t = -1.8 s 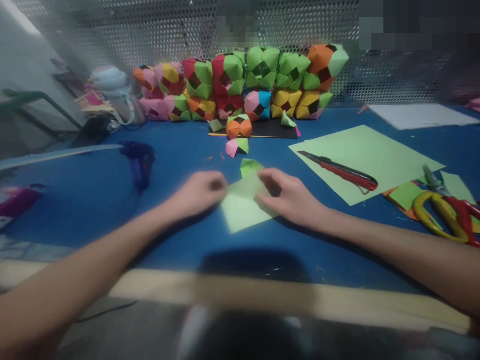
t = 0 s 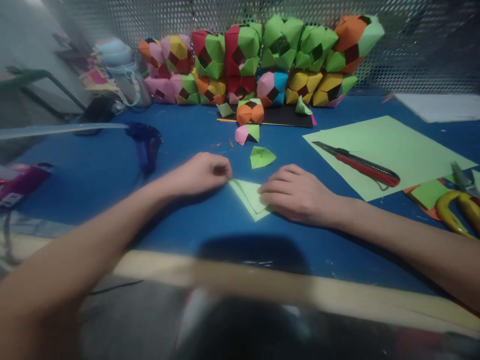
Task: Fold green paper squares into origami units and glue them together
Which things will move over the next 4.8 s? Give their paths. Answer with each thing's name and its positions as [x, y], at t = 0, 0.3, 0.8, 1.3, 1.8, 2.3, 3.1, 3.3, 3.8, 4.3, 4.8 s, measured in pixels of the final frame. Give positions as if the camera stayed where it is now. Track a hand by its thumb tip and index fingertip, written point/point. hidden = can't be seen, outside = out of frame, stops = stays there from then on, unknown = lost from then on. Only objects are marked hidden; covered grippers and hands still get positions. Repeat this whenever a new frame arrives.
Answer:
light green paper square: [251, 197] [252, 197] [252, 199] [252, 199] [252, 199] [252, 199] [261, 202] [263, 201] [260, 201] [259, 200] [260, 177]
left hand: [226, 181]/[228, 183] [230, 184]/[235, 183] [227, 184]/[232, 186] [226, 184]/[232, 186] [225, 183]/[231, 186] [237, 182]/[234, 186] [257, 209]/[248, 211] [257, 209]/[250, 211] [252, 211]/[243, 206] [248, 193]/[229, 189] [239, 174]/[234, 183]
right hand: [266, 201]/[261, 204] [269, 202]/[260, 203] [272, 205]/[264, 209] [269, 209]/[262, 210] [269, 208]/[263, 210] [271, 209]/[262, 214] [287, 209]/[295, 217] [302, 209]/[309, 219] [289, 200]/[278, 200] [314, 201]/[326, 212] [278, 179]/[303, 191]

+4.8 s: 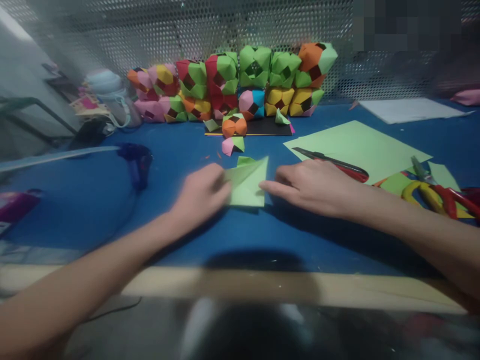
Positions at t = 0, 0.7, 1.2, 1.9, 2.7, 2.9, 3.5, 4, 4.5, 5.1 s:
light green paper square: [246, 185] [244, 183] [243, 185] [240, 186] [245, 192] [246, 195] [247, 199] [243, 204] stops
left hand: [227, 183]/[223, 192] [233, 185]/[234, 179] [237, 187]/[241, 174] [233, 186]/[238, 170] [241, 180]/[245, 183] [242, 184]/[245, 192] [243, 186]/[241, 197] [245, 184]/[241, 194] [241, 189]/[235, 199] [237, 192]/[242, 194]
right hand: [262, 185]/[287, 194] [257, 186]/[254, 185] [255, 185]/[251, 183] [251, 178]/[248, 176] [249, 181]/[254, 182] [246, 182]/[254, 188] [250, 176]/[251, 189] [247, 186]/[245, 194] [249, 186]/[244, 188] [257, 188]/[243, 193]

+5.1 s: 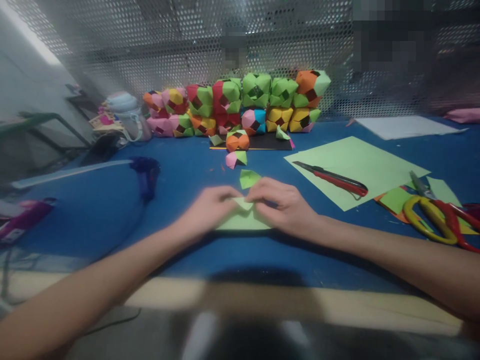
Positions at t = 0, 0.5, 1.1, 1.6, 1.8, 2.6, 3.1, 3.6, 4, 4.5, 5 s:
light green paper square: [243, 214] [242, 212] [244, 216] [242, 212] [241, 212] [242, 213] [240, 212] [242, 219] [242, 220] [241, 227] [244, 206]
left hand: [241, 203]/[245, 205] [246, 202]/[244, 203] [247, 206]/[247, 202] [243, 199]/[240, 205] [243, 200]/[242, 203] [240, 203]/[242, 208] [227, 210]/[247, 202] [243, 207]/[237, 217] [242, 203]/[241, 213] [242, 209]/[236, 217] [234, 198]/[228, 203]
right hand: [259, 200]/[246, 205] [256, 203]/[242, 207] [253, 202]/[242, 200] [250, 203]/[246, 203] [254, 202]/[243, 203] [251, 201]/[244, 207] [253, 201]/[250, 210] [250, 205]/[247, 214] [250, 205]/[247, 213] [247, 208]/[244, 213] [250, 196]/[248, 191]

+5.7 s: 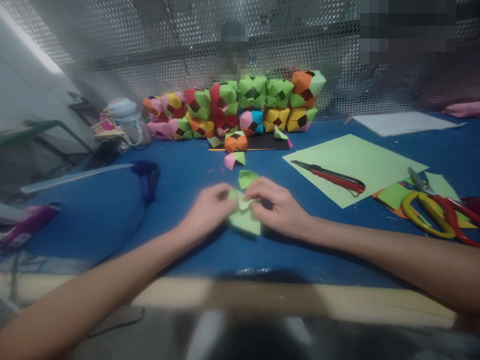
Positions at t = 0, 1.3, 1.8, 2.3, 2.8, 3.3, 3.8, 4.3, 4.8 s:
right hand: [253, 203]/[248, 207] [247, 200]/[249, 207] [248, 200]/[248, 209] [249, 203]/[249, 212] [249, 201]/[247, 210] [251, 198]/[248, 201] [249, 200]/[250, 187] [254, 203]/[253, 205] [247, 198]/[247, 203]

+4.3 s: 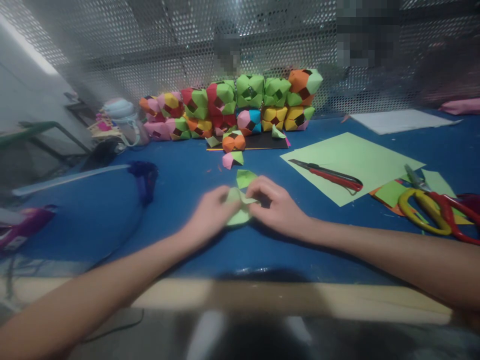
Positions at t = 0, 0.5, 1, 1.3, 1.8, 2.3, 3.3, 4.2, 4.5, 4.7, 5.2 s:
light green paper square: [240, 207] [240, 207] [242, 207] [241, 209] [246, 216] [245, 219] [240, 209] [240, 204] [243, 214] [245, 216] [238, 208]
left hand: [241, 200]/[235, 206] [239, 202]/[236, 205] [238, 204]/[242, 202] [241, 202]/[238, 208] [244, 209]/[239, 218] [243, 214]/[243, 219] [240, 199]/[243, 198] [234, 203]/[233, 202] [244, 207]/[238, 212] [244, 210]/[239, 215] [234, 202]/[230, 202]
right hand: [252, 203]/[251, 205] [244, 198]/[245, 203] [247, 198]/[249, 204] [244, 200]/[246, 203] [246, 199]/[246, 205] [241, 206]/[246, 209] [246, 198]/[244, 206] [247, 195]/[250, 204] [246, 199]/[244, 206] [247, 198]/[246, 206] [244, 201]/[250, 210]

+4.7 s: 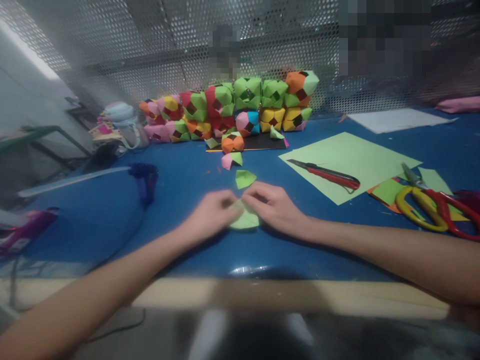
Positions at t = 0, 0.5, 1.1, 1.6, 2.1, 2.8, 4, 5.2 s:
light green paper square: [244, 215] [237, 207] [239, 211] [238, 206] [238, 209] [219, 186] [202, 175] [206, 133]
left hand: [244, 210]/[238, 214] [234, 202]/[229, 202] [234, 208]/[233, 204] [235, 192]/[241, 195] [236, 194]/[242, 194] [217, 184]/[217, 181] [202, 176]/[204, 173] [205, 129]/[206, 131]
right hand: [246, 198]/[245, 206] [243, 201]/[249, 210] [243, 199]/[242, 206] [245, 198]/[255, 209] [245, 199]/[255, 209] [257, 170]/[256, 177] [249, 161]/[249, 175] [248, 163]/[249, 176]

